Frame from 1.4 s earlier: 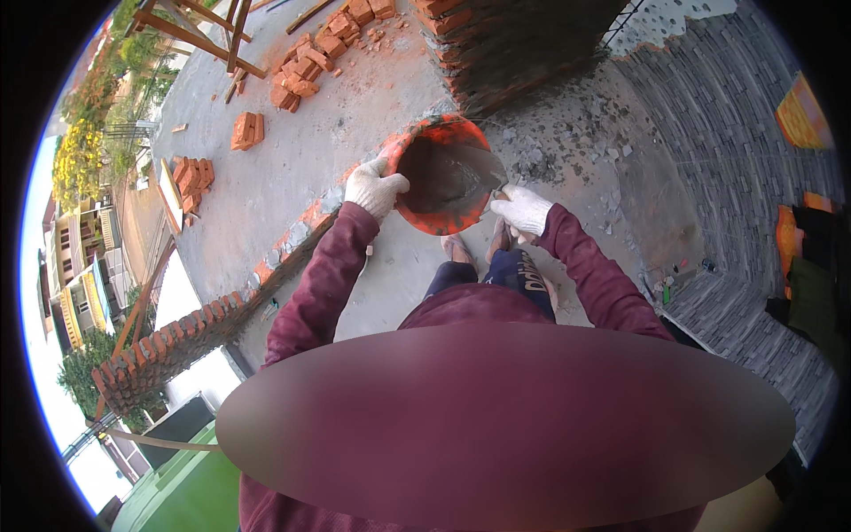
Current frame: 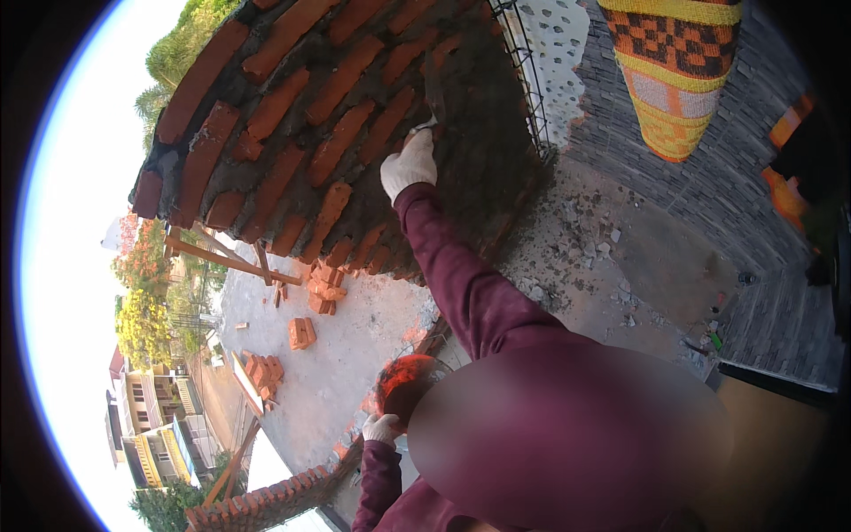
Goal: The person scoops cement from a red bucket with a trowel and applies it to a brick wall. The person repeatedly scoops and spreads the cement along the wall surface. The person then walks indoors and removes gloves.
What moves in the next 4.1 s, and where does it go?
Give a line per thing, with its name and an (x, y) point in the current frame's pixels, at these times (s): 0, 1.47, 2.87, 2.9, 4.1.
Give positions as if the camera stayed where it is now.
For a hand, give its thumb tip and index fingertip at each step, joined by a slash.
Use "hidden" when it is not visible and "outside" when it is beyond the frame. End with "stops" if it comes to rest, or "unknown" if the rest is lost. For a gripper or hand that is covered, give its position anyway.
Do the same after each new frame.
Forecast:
red cement bucket: (406, 384) (473, 313) (427, 416) (427, 415) (458, 362)
steel trowel with wooden handle: (432, 100) (488, 320) (436, 394) (439, 394) (474, 336)
left hand: (394, 421)/(391, 416) (439, 323)/(438, 320) (405, 434)/(404, 423) (403, 432)/(401, 420) (454, 393)/(440, 389)
right hand: (405, 165)/(423, 146) (528, 347)/(517, 352) (466, 420)/(469, 406) (465, 420)/(468, 407) (509, 315)/(504, 308)

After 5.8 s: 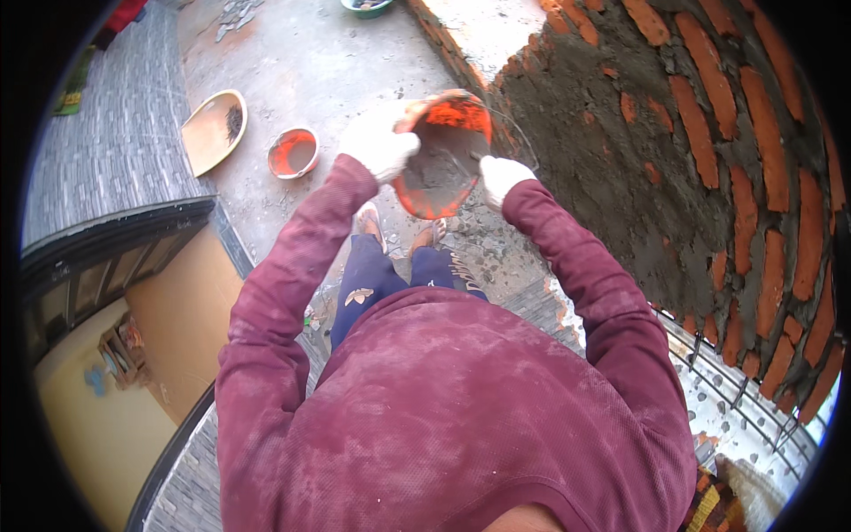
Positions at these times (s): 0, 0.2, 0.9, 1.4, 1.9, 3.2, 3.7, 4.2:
red cement bucket: (440, 154) (436, 160) (371, 151) (366, 151) (417, 163) (342, 172) (380, 147) (369, 211)
steel trowel with wooden handle: (460, 157) (450, 174) (512, 126) (533, 119) (442, 192) (542, 141) (384, 169) (377, 242)
left hand: (409, 142)/(412, 114) (403, 152)/(403, 133) (331, 163)/(328, 135) (328, 149)/(331, 119) (403, 120)/(401, 111) (304, 168)/(307, 144) (333, 136)/(345, 115) (347, 186)/(348, 160)
right hand: (483, 181)/(485, 176) (483, 212)/(485, 200) (591, 162)/(576, 165) (594, 192)/(601, 179) (470, 230)/(477, 222) (600, 221)/(598, 199) (433, 199)/(432, 189) (413, 263)/(418, 256)

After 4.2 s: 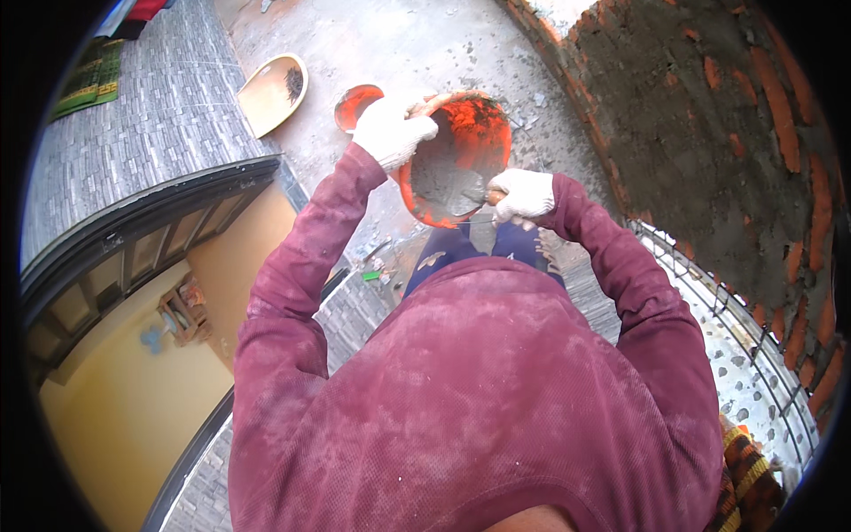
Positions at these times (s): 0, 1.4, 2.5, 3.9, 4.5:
red cement bucket: (455, 158) (443, 139) (467, 106) (536, 114) (514, 91)
steel trowel with wooden handle: (461, 192) (489, 121) (514, 126) (554, 126) (573, 114)
left hand: (431, 130)/(431, 105) (403, 119)/(402, 100) (414, 97)/(413, 80) (538, 54)/(548, 27) (454, 50)/(456, 27)
right hand: (499, 215)/(505, 208) (526, 150)/(517, 132) (579, 193)/(585, 171) (582, 161)/(586, 155) (633, 194)/(635, 167)

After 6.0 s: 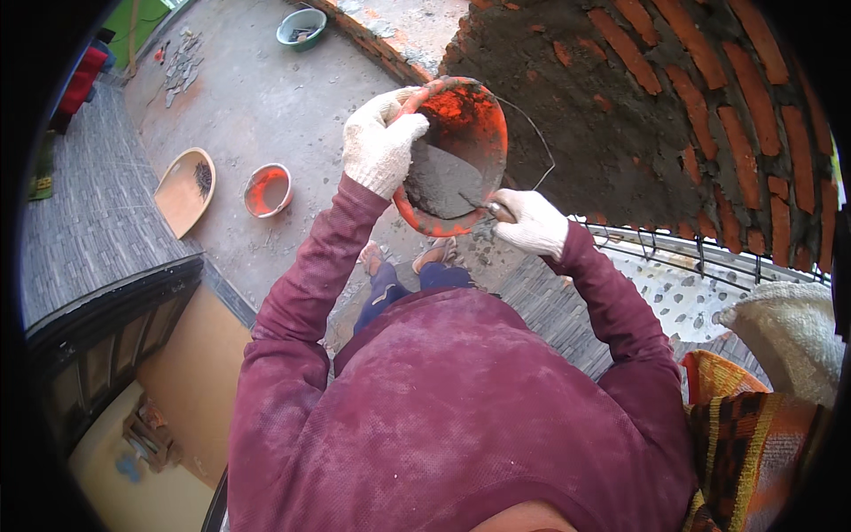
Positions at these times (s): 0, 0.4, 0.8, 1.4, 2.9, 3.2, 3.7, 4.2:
red cement bucket: (448, 156) (417, 141) (360, 165) (311, 199) (319, 222) (336, 205) (353, 205) (348, 207)
steel trowel with wooden handle: (452, 186) (485, 166) (736, 116) (521, 14) (671, 65) (549, 30) (680, 73) (524, 139)
left hand: (421, 122)/(422, 98) (366, 131)/(359, 108) (317, 162)/(307, 144) (271, 217)/(260, 197) (287, 239)/(278, 233) (298, 220)/(288, 210) (317, 212)/(311, 205) (312, 222)/(305, 215)
right hand: (505, 221)/(501, 211) (557, 219)/(553, 196) (755, 159)/(740, 158) (547, 45)/(558, 50) (699, 97)/(690, 96) (576, 73)/(581, 77) (703, 136)/(705, 140) (605, 187)/(601, 169)

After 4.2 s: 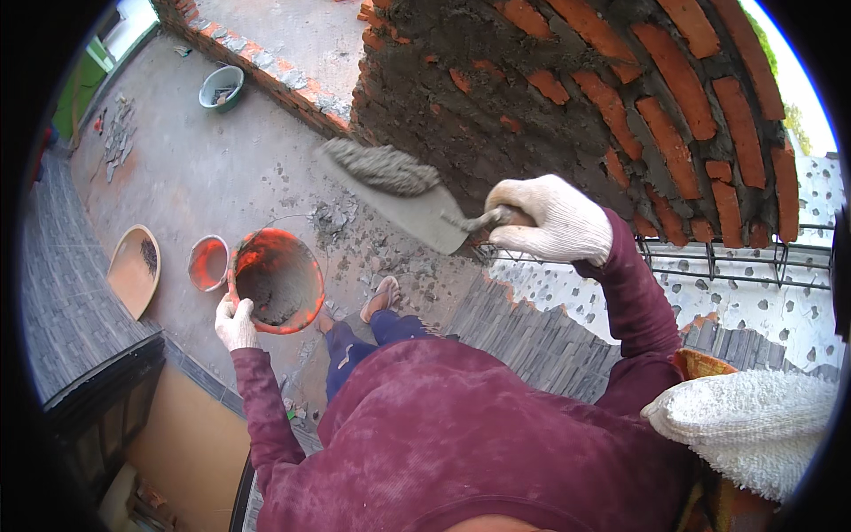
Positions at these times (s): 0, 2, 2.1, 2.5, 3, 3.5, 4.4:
red cement bucket: (277, 281) (224, 288) (223, 282) (219, 152) (212, 67) (245, 47) (242, 171)
steel trowel with wooden handle: (412, 199) (494, 97) (437, 120) (251, 121) (232, 60) (251, 54) (186, 244)
left hand: (245, 302)/(238, 296) (186, 299)/(184, 299) (186, 288)/(184, 284) (182, 145)/(185, 132) (187, 42)/(198, 29) (238, 19)/(251, 13) (250, 148)/(250, 145)
right hand: (507, 233)/(503, 211) (535, 174)/(519, 177) (485, 195)/(475, 198) (303, 151)/(311, 138) (255, 77)/(263, 78) (229, 97)/(242, 97) (166, 239)/(167, 244)

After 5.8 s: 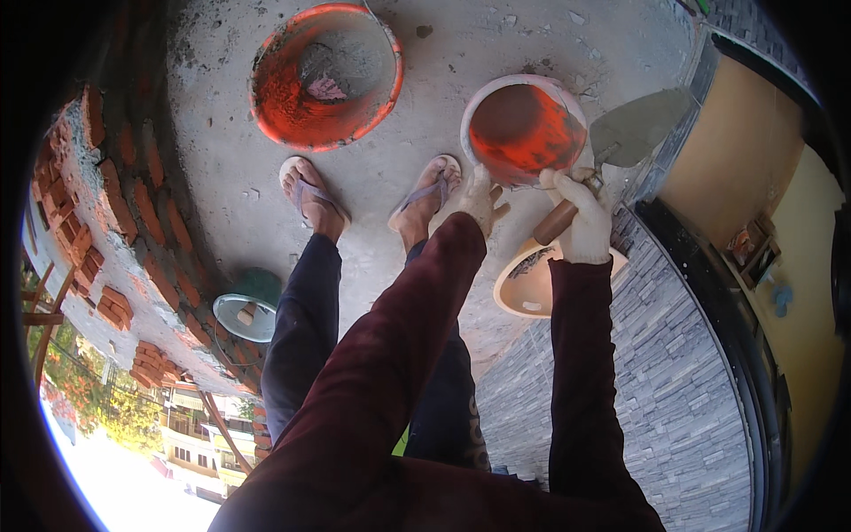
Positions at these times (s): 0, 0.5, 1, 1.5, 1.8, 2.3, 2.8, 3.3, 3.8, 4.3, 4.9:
red cement bucket: (326, 77) (326, 77) (326, 77) (326, 77) (326, 77) (326, 77) (346, 65) (103, 403) hidden hidden hidden
steel trowel with wooden handle: (625, 137) (663, 162) (632, 131) (574, 101) (560, 104) (672, 198) (597, 137) (146, 201) hidden hidden hidden
small red bucket with whitish rim: (527, 130) (484, 163) (422, 159) (426, 158) (431, 153) (468, 138) (521, 148) (521, 148) (521, 148) hidden hidden
left hand: (482, 164)/(489, 164) (444, 203)/(468, 204) (394, 187)/(425, 193) (383, 184)/(410, 187) (379, 182)/(406, 182) (345, 162)/(338, 164) (324, 97)/(320, 93) (92, 374)/(104, 373) unknown
right hand: (563, 179)/(575, 176) (566, 247)/(576, 242) (508, 265)/(518, 243) (455, 248)/(470, 227) (455, 236)/(464, 222) (600, 248)/(601, 249) (559, 195)/(571, 200) (308, 307)/(270, 172) unknown

